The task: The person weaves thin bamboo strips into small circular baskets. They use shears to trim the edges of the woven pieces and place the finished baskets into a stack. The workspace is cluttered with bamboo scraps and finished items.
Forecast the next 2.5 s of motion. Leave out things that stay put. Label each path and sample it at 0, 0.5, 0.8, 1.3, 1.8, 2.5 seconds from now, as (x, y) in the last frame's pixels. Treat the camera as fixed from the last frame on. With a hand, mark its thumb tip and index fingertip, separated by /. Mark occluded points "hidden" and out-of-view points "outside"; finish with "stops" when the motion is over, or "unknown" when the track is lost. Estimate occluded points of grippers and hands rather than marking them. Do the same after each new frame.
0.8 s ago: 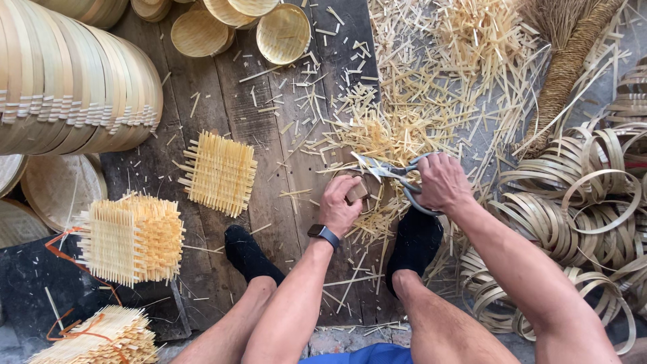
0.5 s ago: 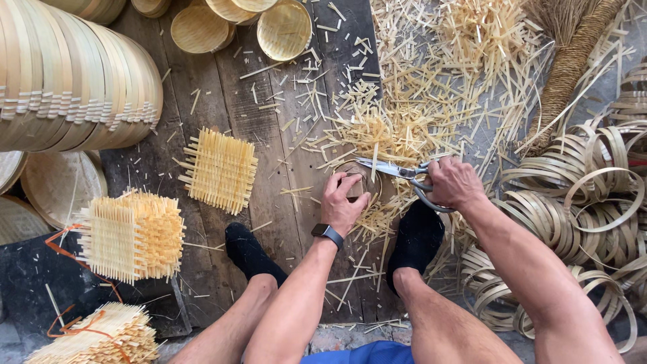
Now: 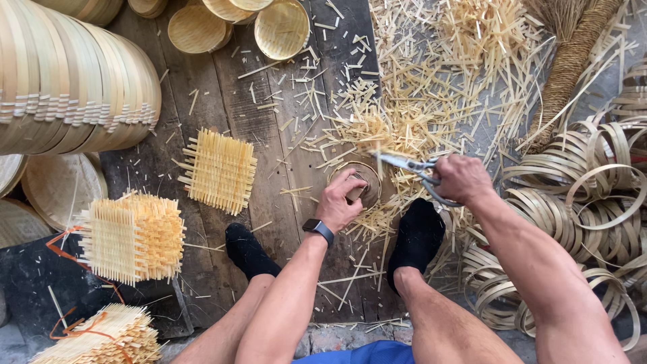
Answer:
metal shears: (419, 168) (410, 174) (455, 142) (445, 144) stops
round wooden mold with block handle: (356, 189) (361, 187) (362, 199) (362, 199) (354, 191) (353, 215)
small bamboo ring: (355, 187) (357, 189) (356, 189) (362, 200) (357, 192) (362, 201)
left hand: (356, 199)/(363, 184) (354, 202)/(366, 190) (343, 176)/(333, 163) (350, 186)/(351, 177) (339, 201)/(344, 198) (355, 186)/(355, 180)
right hand: (437, 176)/(448, 176) (422, 180)/(436, 177) (450, 167)/(477, 157) (377, 194)/(377, 187) (375, 192)/(376, 197) (361, 212)/(377, 206)

